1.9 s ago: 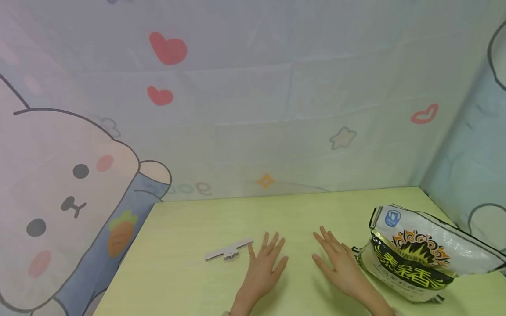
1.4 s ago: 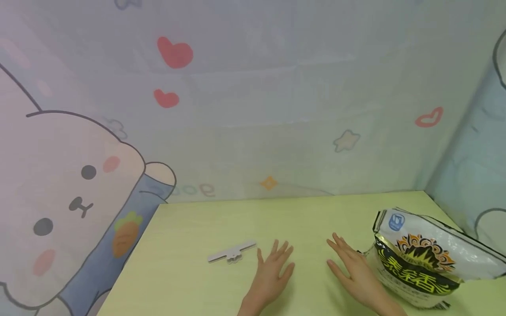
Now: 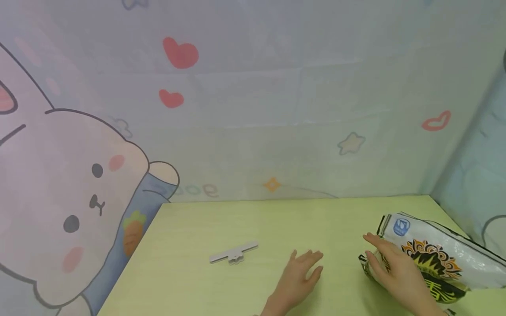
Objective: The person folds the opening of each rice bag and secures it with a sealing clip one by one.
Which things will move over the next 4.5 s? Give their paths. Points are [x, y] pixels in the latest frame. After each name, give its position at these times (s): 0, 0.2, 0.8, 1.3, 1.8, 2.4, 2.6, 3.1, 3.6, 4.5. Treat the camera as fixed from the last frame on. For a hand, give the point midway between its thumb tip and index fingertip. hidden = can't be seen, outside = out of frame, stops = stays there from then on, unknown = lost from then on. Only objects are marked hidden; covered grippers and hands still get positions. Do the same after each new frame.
left hand: [318, 254] [321, 254] [328, 249] [347, 245] [363, 241] [369, 234] [368, 231] [372, 226] [370, 226] [371, 222]
right hand: [355, 238] [363, 235] [379, 231] [393, 226] [400, 223] [404, 217] [406, 216] [403, 216] [403, 219] [393, 224]

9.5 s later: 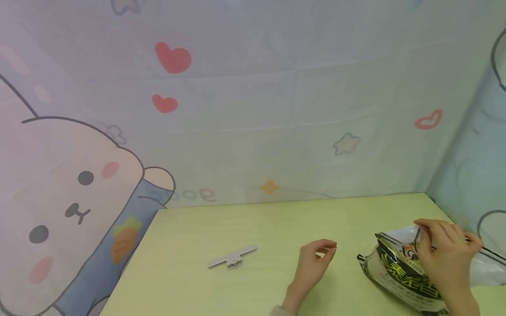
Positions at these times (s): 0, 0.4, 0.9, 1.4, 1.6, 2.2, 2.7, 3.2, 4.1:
left hand: [330, 241] [313, 243] [290, 243] [274, 242] [271, 244] [252, 250] [240, 250] [237, 250] [236, 254]

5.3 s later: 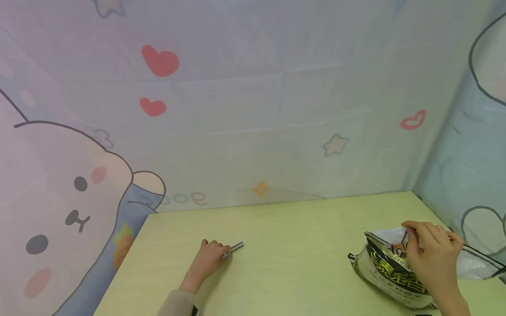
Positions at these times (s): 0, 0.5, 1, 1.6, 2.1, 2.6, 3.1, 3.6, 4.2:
white sealing clip: [225, 254] [228, 253] [236, 249] [253, 248] [270, 248] [292, 248] [308, 244] [325, 240] [334, 234]
left hand: [227, 249] [227, 247] [235, 244] [253, 242] [267, 241] [288, 241] [302, 237] [317, 233] [326, 227]

